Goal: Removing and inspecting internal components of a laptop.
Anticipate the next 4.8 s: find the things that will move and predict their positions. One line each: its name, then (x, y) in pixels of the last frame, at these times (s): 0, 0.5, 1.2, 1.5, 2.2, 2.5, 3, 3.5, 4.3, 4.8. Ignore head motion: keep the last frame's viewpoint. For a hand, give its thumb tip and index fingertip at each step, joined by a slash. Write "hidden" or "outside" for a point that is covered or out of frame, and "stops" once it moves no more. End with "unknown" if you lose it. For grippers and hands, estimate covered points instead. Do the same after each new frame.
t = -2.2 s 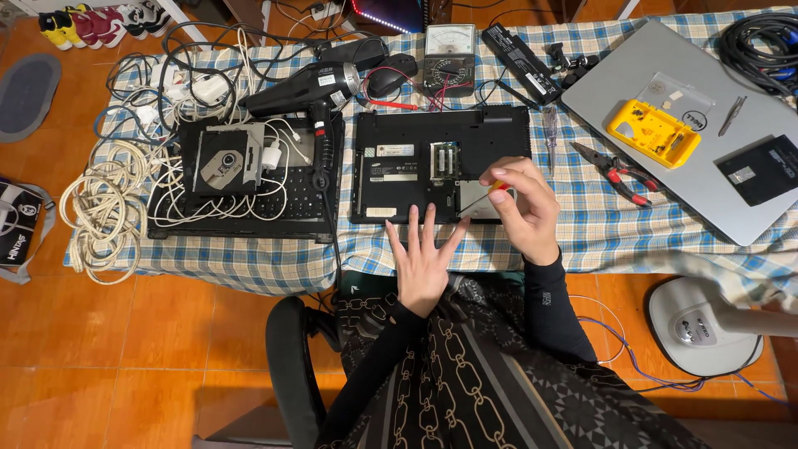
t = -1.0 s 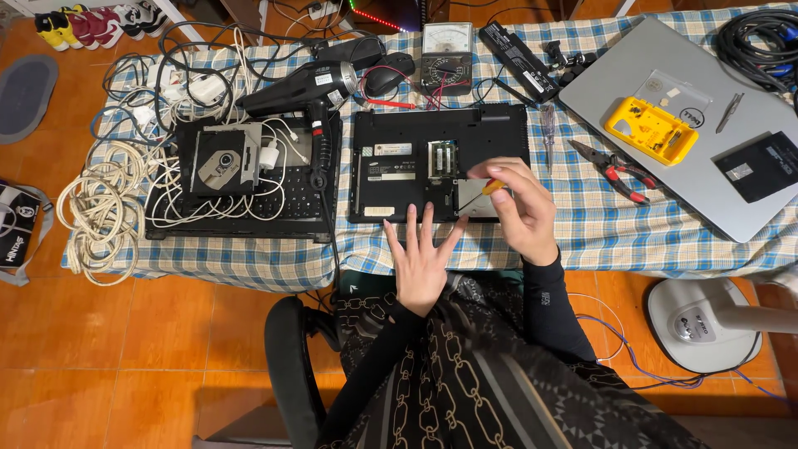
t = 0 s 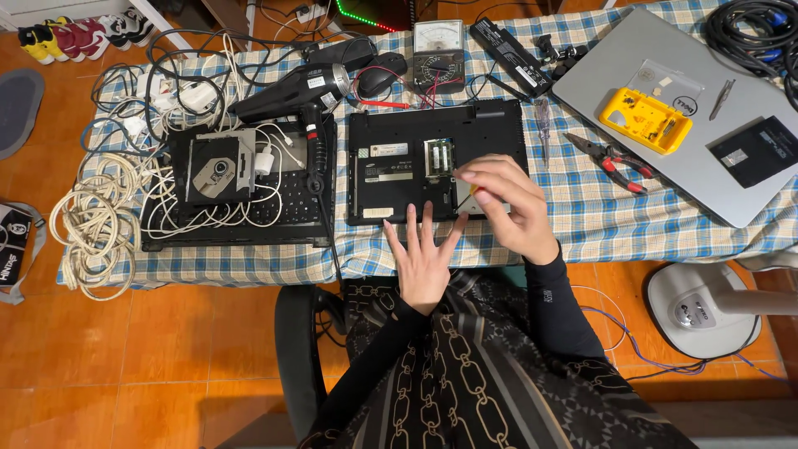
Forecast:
small screwdriver with yellow and red handle: (471, 195) (471, 195) (468, 194) (476, 184) (483, 182) (484, 184) (482, 186) (480, 189) stops
right hand: (472, 190)/(464, 175) (478, 192)/(469, 177) (479, 191)/(469, 168) (477, 180)/(476, 158) (488, 181)/(481, 159) (488, 182)/(481, 164) (490, 182)/(486, 163) (487, 188)/(483, 168) (474, 199)/(475, 172) (477, 196)/(474, 171)

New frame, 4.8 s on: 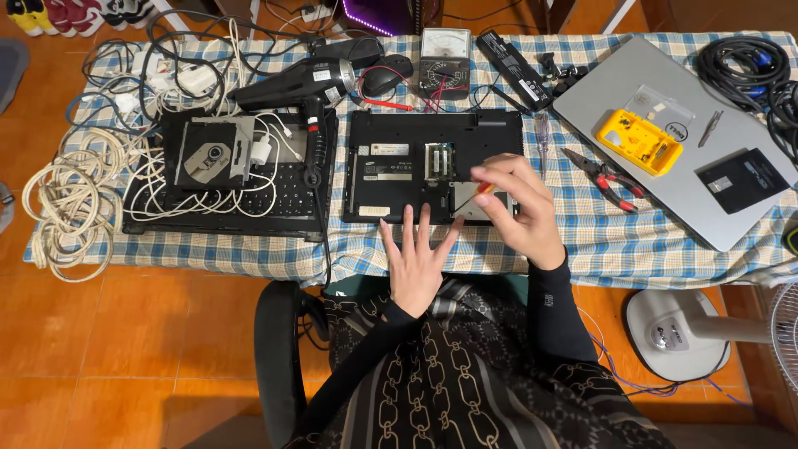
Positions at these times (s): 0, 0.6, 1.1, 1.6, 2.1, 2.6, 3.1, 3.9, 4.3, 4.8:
right hand: (476, 196)/(475, 171) (492, 191)/(489, 166) (483, 191)/(479, 170) stops

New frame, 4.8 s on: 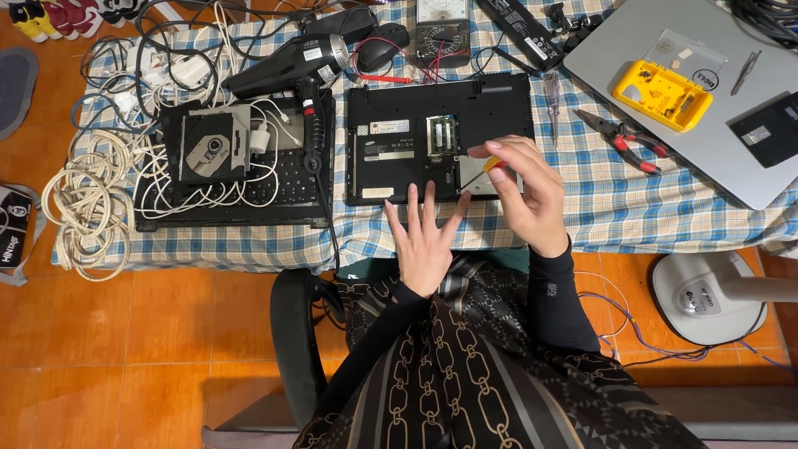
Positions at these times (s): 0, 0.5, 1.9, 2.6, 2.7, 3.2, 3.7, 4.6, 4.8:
left hand: (432, 231)/(466, 194) (431, 231)/(466, 193) (430, 232)/(465, 193) (430, 233)/(465, 192) (431, 233)/(465, 193) (429, 229)/(465, 194) (429, 227)/(463, 193) (443, 257)/(462, 216) (439, 259)/(462, 220)
right hand: (488, 170)/(486, 145) (483, 177)/(484, 151) (483, 178)/(488, 142) (490, 170)/(488, 146) (486, 171)/(487, 147) (485, 176)/(484, 153) (483, 174)/(476, 152) (486, 190)/(483, 176) (493, 181)/(488, 164)

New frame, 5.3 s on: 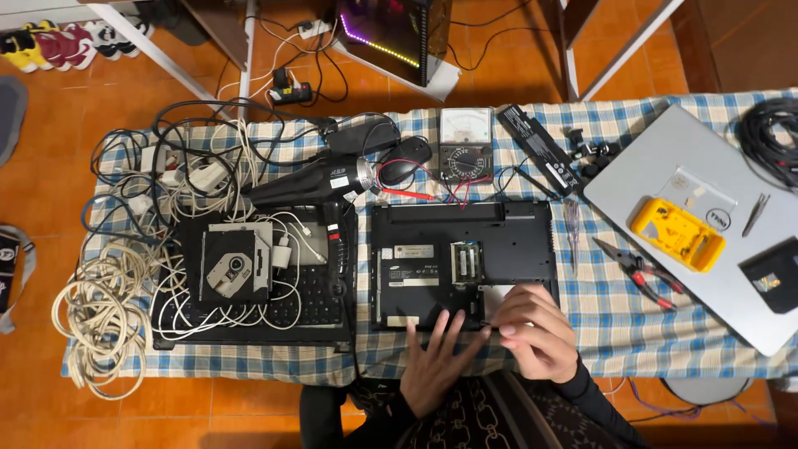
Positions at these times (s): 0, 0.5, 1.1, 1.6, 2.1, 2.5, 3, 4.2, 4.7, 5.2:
small screwdriver with yellow and red handle: (499, 328) (512, 333) (538, 328) (521, 336) (528, 341) (529, 343) (532, 340) (534, 337) (535, 343) (540, 342)
left hand: (449, 355)/(485, 331) (453, 353)/(489, 327) (464, 354)/(495, 323) (458, 350)/(493, 324) (457, 344)/(496, 323) (461, 346)/(499, 321) stops
right hand: (499, 338)/(503, 326) (509, 337)/(515, 325) (539, 331)/(534, 319) (519, 337)/(524, 326) (535, 340)/(535, 329) (524, 341)/(526, 328) (533, 337)/(530, 323) (531, 334)/(535, 321) (529, 342)/(536, 333) (537, 342)/(542, 332)

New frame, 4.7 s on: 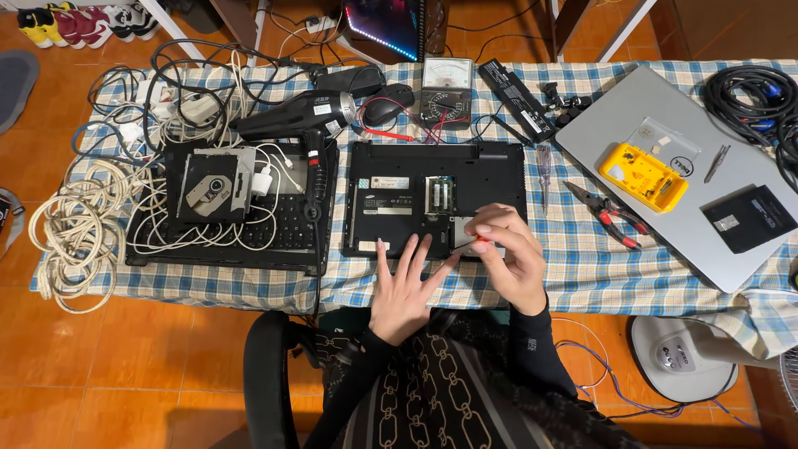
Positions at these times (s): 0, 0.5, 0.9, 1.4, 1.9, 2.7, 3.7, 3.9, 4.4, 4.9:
right hand: (472, 244)/(476, 226) (479, 242)/(482, 225) (481, 243)/(480, 226) (482, 242)/(480, 224) (482, 245)/(478, 227) (470, 248)/(478, 236) (478, 245)/(478, 233) (467, 251)/(476, 240) (479, 249)/(476, 235) (469, 260)/(465, 247)

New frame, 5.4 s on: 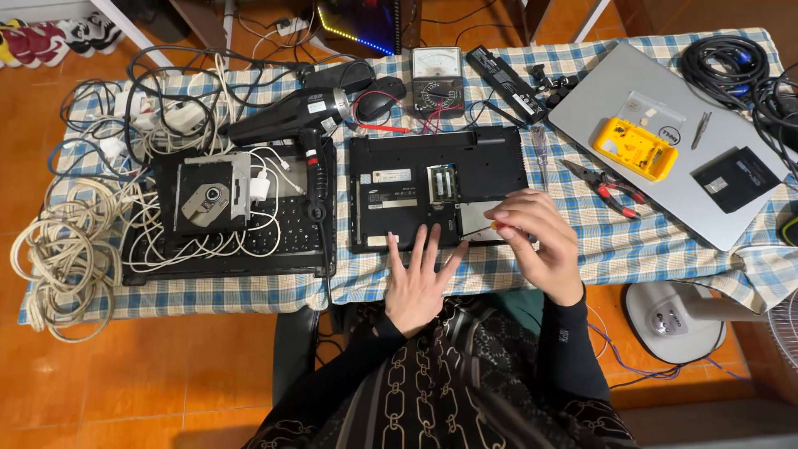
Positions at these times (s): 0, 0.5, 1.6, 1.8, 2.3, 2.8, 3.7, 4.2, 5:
small screwdriver with yellow and red handle: (491, 227) (483, 228) (486, 212) stops
left hand: (434, 281)/(463, 240) (433, 281)/(460, 243) (447, 300)/(445, 252) (414, 259)/(402, 229) (405, 249)/(397, 219) (404, 247)/(388, 216) stops
right hand: (497, 226)/(497, 215) (491, 230)/(489, 210) (500, 207)/(499, 190) (502, 209)/(504, 195) (510, 209)/(508, 182) (507, 213)/(503, 194) stops

